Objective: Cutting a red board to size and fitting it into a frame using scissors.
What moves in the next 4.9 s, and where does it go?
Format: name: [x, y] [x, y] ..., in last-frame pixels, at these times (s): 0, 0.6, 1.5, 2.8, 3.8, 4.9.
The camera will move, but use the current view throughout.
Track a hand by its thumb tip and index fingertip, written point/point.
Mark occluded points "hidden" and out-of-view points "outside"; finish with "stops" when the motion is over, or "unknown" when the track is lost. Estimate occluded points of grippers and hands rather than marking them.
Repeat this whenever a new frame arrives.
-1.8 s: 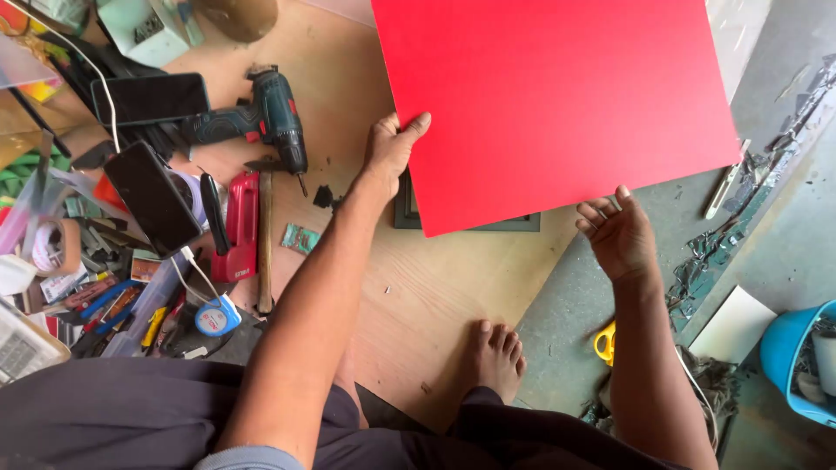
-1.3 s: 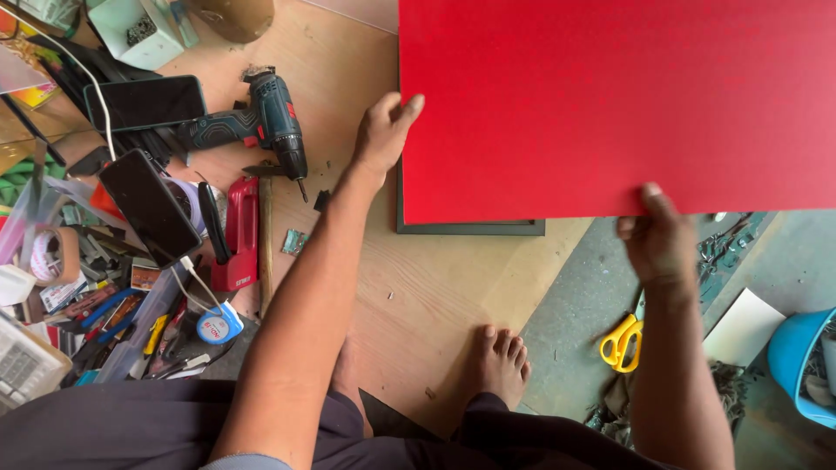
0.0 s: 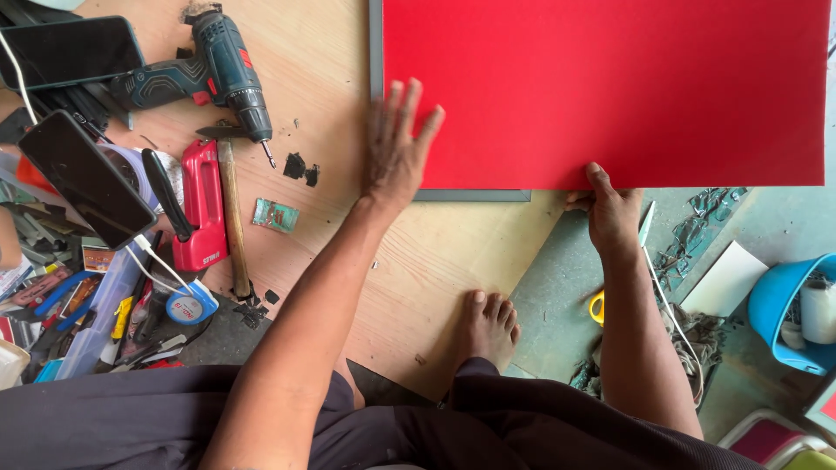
red board: [604, 91] [585, 96] [566, 101] [577, 102] stops
yellow-handled scissors: [606, 294] [606, 294] [622, 285] [535, 252] [525, 231] [525, 226]
left hand: [404, 135]/[442, 101] [483, 177]/[465, 106] [487, 180]/[467, 109] [489, 204]/[473, 112] stops
right hand: [593, 164]/[592, 159] [606, 178]/[597, 183] [607, 325]/[614, 315] [536, 287]/[519, 284] [519, 264]/[510, 264] [521, 264]/[513, 263]

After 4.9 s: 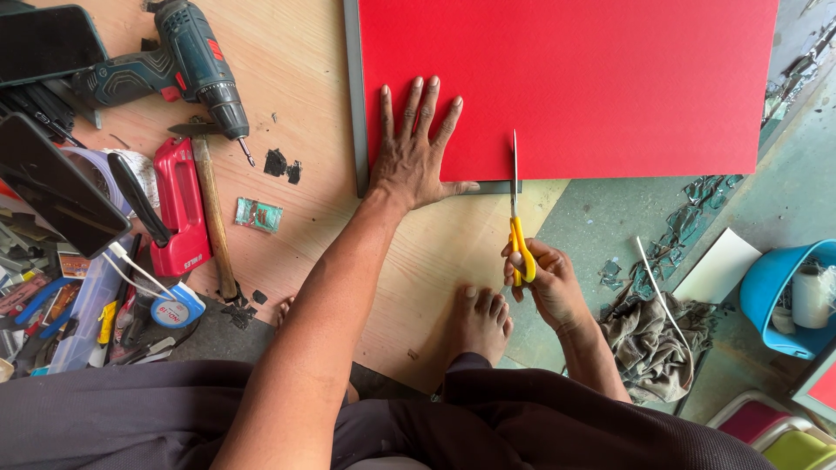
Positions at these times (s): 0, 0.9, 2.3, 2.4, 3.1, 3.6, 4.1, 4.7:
red board: [564, 86] [564, 86] [553, 71] [554, 69] [553, 63] [556, 51] [481, 48] [428, 47]
yellow-handled scissors: [516, 217] [515, 183] [518, 139] [519, 127] [517, 103] [518, 59] [516, 52] [511, 13]
left hand: [478, 195]/[459, 98] [480, 192]/[458, 97] [448, 182]/[456, 97] [454, 183]/[454, 95] [458, 182]/[448, 91] [457, 172]/[444, 84] [459, 174]/[449, 87] [455, 174]/[440, 83]
right hand: [513, 256]/[505, 255] [510, 219]/[502, 219] [521, 171]/[510, 186] [521, 158]/[511, 175] [515, 135]/[513, 152] [515, 85]/[502, 113] [518, 83]/[505, 107] [507, 44]/[517, 71]

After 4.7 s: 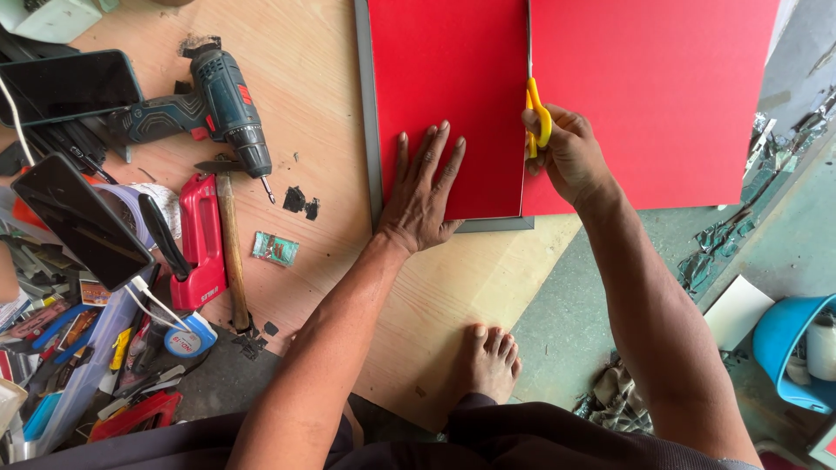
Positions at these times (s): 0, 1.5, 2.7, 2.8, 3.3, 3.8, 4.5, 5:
red board: [451, 104] [444, 74] [447, 107] [448, 109] [450, 121] stops
yellow-handled scissors: [532, 81] [530, 7] [519, 144] [530, 150] [554, 187] [577, 194] [544, 277] [528, 268]
left hand: [468, 221]/[461, 140] [454, 192]/[463, 142] [479, 208]/[475, 154] [479, 208]/[475, 154] [485, 220]/[474, 149] [483, 232]/[483, 154] [488, 224]/[483, 157] [487, 225]/[484, 157]
right hand: [527, 108]/[535, 133] [523, 28]/[530, 59] [532, 191]/[541, 175] [544, 189]/[552, 177] [536, 235]/[539, 215] [551, 224]/[541, 211] [544, 311]/[524, 301] [528, 306]/[517, 303]

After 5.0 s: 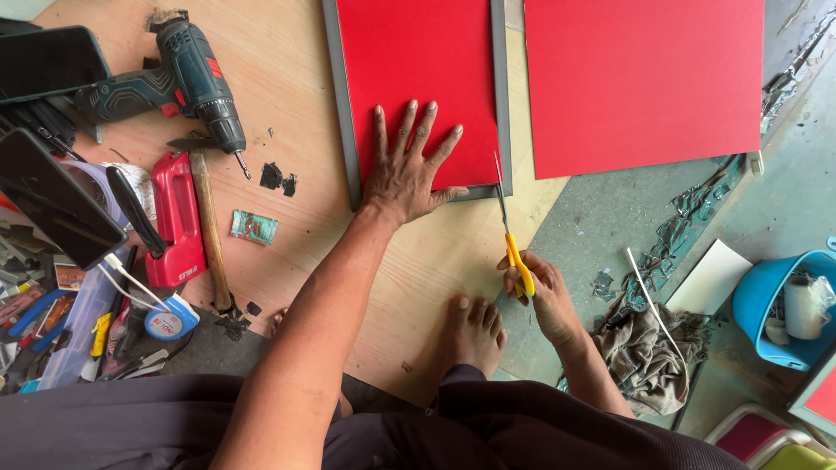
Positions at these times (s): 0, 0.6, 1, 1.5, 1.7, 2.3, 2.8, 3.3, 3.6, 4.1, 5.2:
red board: [421, 86] [422, 87] [422, 88] [423, 90] [424, 90] [423, 88] [424, 85] [425, 84] [425, 84] [423, 87] [490, 67]
gray picture frame: [422, 97] [422, 97] [422, 97] [422, 97] [422, 97] [422, 97] [422, 97] [422, 97] [422, 97] [422, 97] [486, 75]
yellow-handled scissors: [509, 234] [508, 223] [507, 221] [505, 218] [506, 189] [503, 182] [508, 150] [504, 149] [520, 144] [604, 175] [666, 179]
left hand: [467, 195]/[461, 127] [469, 193]/[460, 126] [469, 194]/[460, 125] [470, 194]/[451, 119] [470, 190]/[450, 118] [467, 196]/[445, 114] [444, 185]/[447, 113] [443, 180]/[447, 112] [446, 183]/[447, 113] [467, 189]/[451, 127] [457, 189]/[449, 196]
right hand: [511, 270]/[501, 269] [504, 254]/[498, 256] [505, 253]/[499, 256] [501, 254]/[493, 257] [503, 220]/[490, 225] [499, 223]/[493, 223] [497, 182]/[500, 191] [494, 185]/[491, 193] [511, 179]/[503, 184] [576, 202]/[569, 199] [626, 201]/[617, 200]

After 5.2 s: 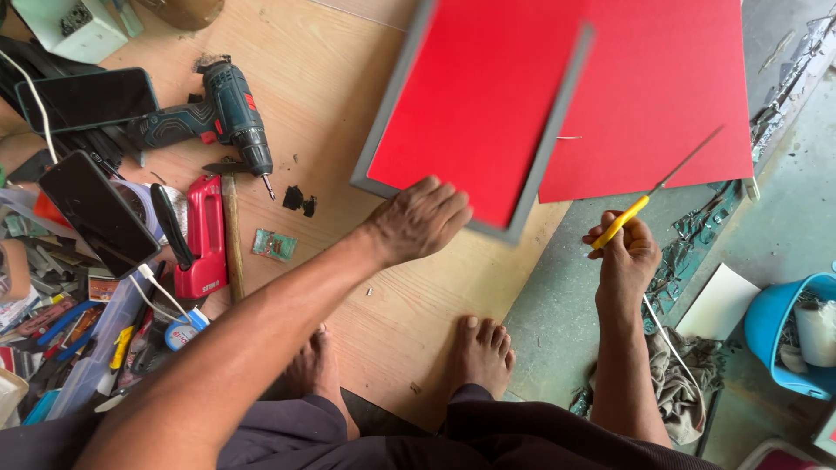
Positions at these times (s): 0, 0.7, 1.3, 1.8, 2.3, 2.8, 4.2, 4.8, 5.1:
red board: [481, 98] [465, 137] [442, 142] stops
gray picture frame: [477, 104] [437, 141] [411, 145] [404, 143] stops
yellow-handled scissors: [647, 197] [642, 126] [628, 147] [616, 171] [619, 193] [526, 264] [515, 237] [510, 211] [513, 203]
left hand: [453, 207]/[446, 213] [345, 200]/[359, 196] [443, 214]/[439, 163] [475, 224]/[459, 148] [476, 222]/[463, 142] [479, 221]/[463, 142] [477, 218]/[461, 141] [474, 216]/[454, 133] [475, 212]/[454, 139]
right hand: [611, 218]/[603, 218] [614, 169]/[616, 165] [599, 175]/[591, 172] [602, 200]/[585, 192] [604, 229]/[584, 217] [531, 296]/[510, 296] [517, 270]/[504, 268] [510, 244]/[499, 245] [515, 233]/[499, 230]

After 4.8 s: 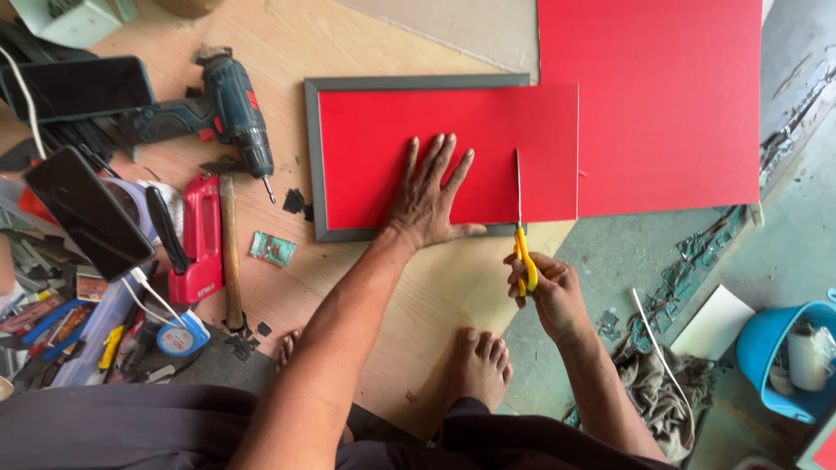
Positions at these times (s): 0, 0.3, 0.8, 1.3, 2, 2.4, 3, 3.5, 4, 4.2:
red board: [451, 154] [454, 157] [447, 155] [449, 156] [442, 155] [434, 155] [417, 153] stops
yellow-handled scissors: [520, 230] [524, 222] [520, 216] [523, 192] [523, 169] [522, 166] [523, 147] [565, 195] [532, 286] [517, 278]
left hand: [483, 232]/[468, 148] [485, 228]/[467, 154] [484, 233]/[468, 149] [482, 224]/[471, 149] [469, 220]/[471, 149] [471, 223]/[470, 148] [468, 225]/[471, 149] [483, 236]/[476, 159] stops
right hand: [519, 263]/[507, 262] [525, 253]/[509, 248] [517, 245]/[505, 247] [521, 218]/[514, 230] [522, 194]/[514, 207] [517, 199]/[515, 212] [515, 175]/[516, 196] [549, 225]/[543, 232] [530, 324]/[515, 318] [516, 316]/[504, 313]

